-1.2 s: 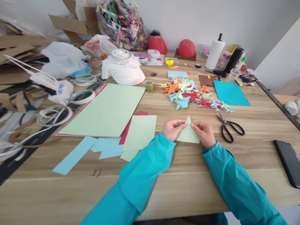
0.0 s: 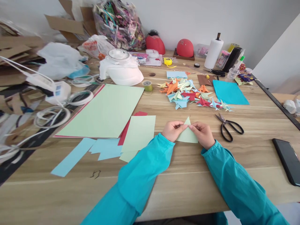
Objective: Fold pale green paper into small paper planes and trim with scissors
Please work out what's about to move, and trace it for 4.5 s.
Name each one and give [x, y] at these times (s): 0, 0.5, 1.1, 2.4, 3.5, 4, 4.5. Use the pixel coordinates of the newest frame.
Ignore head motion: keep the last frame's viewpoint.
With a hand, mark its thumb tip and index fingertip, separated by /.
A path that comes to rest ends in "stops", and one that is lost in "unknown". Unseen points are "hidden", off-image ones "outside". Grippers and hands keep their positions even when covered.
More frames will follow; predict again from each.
left hand: [190, 126]/[188, 127] [191, 126]/[188, 131] [190, 126]/[188, 130] [190, 127]/[187, 130] [188, 124]/[186, 127] [186, 121]/[185, 125] [191, 128]/[187, 131]
right hand: [189, 126]/[189, 130] [192, 124]/[191, 129] [194, 122]/[196, 132] [190, 126]/[190, 131] [186, 132]/[190, 137] [188, 128]/[191, 134] [189, 127]/[191, 132]

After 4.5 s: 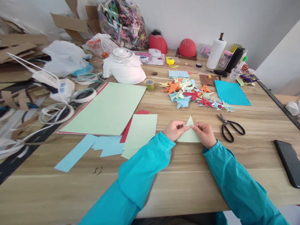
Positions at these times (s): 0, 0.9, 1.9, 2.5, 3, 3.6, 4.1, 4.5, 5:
folded pale green paper: [190, 133] [190, 138] [192, 138] [192, 139] [191, 136] [192, 137] [192, 137] [192, 124] [193, 128]
left hand: [192, 128]/[188, 131] [193, 133]/[191, 136] [194, 133]/[189, 134] [194, 133]/[189, 136] [193, 129]/[189, 133] [191, 132]/[190, 134] [192, 133]/[190, 135] [189, 122]/[191, 122] [190, 127]/[189, 122]
right hand: [191, 126]/[192, 132] [190, 131]/[194, 137] [189, 134]/[190, 137] [189, 135]/[190, 138] [192, 128]/[191, 136] [193, 128]/[193, 137] [194, 127]/[195, 136] [192, 126]/[189, 125] [192, 128]/[190, 126]

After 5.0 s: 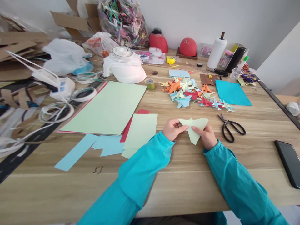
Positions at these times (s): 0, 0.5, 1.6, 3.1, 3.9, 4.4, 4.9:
right hand: [192, 128]/[191, 125] [191, 127]/[192, 124] [191, 129]/[190, 124] [200, 123]/[193, 121] [192, 127]/[191, 126] stops

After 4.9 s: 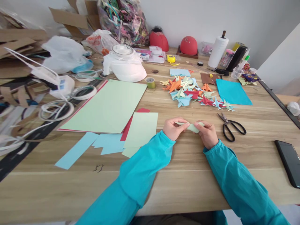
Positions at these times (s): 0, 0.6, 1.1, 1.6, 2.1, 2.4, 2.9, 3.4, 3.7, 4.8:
folded pale green paper: [192, 128] [190, 128] [191, 130] [191, 134] [190, 137] [191, 135] [194, 131] [194, 130] [195, 129] [195, 128]
left hand: [191, 124]/[189, 124] [189, 123]/[188, 121] [192, 125]/[191, 124] [193, 126]/[189, 129] [189, 121]/[190, 125] [188, 118]/[189, 123] [194, 126]/[189, 133] [193, 126]/[189, 132] [195, 128]/[189, 134] [196, 128]/[192, 135]
right hand: [195, 125]/[194, 125] [193, 126]/[192, 124] [192, 126]/[192, 126] [189, 129]/[190, 133] [188, 131]/[193, 136] [189, 129]/[194, 135] [194, 124]/[197, 130] [194, 125]/[196, 129] [195, 124]/[197, 129] [196, 123]/[197, 129]

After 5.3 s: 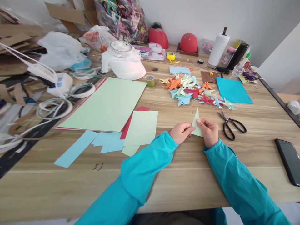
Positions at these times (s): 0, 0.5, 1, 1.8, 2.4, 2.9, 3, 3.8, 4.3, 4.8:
folded pale green paper: [197, 126] [196, 126] [191, 122] [185, 122] [186, 124] [185, 125] [185, 125] [192, 127] [191, 123] [191, 122]
left hand: [197, 127]/[190, 135] [196, 125]/[190, 132] [193, 121]/[188, 126] [189, 121]/[188, 119] [193, 125]/[189, 121] [190, 122]/[188, 120] [190, 121]/[187, 120] [193, 126]/[189, 122] [190, 122]/[187, 120] [190, 121]/[187, 119]
right hand: [198, 120]/[198, 127] [196, 122]/[197, 128] [196, 122]/[194, 128] [190, 127]/[189, 128] [190, 127]/[189, 129] [191, 128]/[190, 132] [190, 128]/[190, 133] [197, 121]/[197, 124] [189, 126]/[189, 131] [188, 128]/[189, 132]

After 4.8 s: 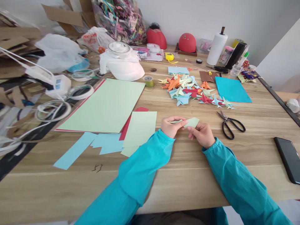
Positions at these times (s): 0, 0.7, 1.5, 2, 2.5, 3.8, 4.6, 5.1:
left hand: [188, 121]/[185, 119] [190, 123]/[187, 119] [190, 123]/[188, 121] [191, 124]/[190, 124] [190, 122]/[189, 123] [180, 111]/[186, 118] [187, 123]/[187, 120] [186, 126]/[187, 126]
right hand: [187, 128]/[188, 132] [190, 125]/[189, 128] [192, 123]/[189, 124] [190, 126]/[190, 125] [195, 121]/[189, 122] [192, 123]/[194, 118] [193, 122]/[197, 113] [191, 124]/[193, 125]

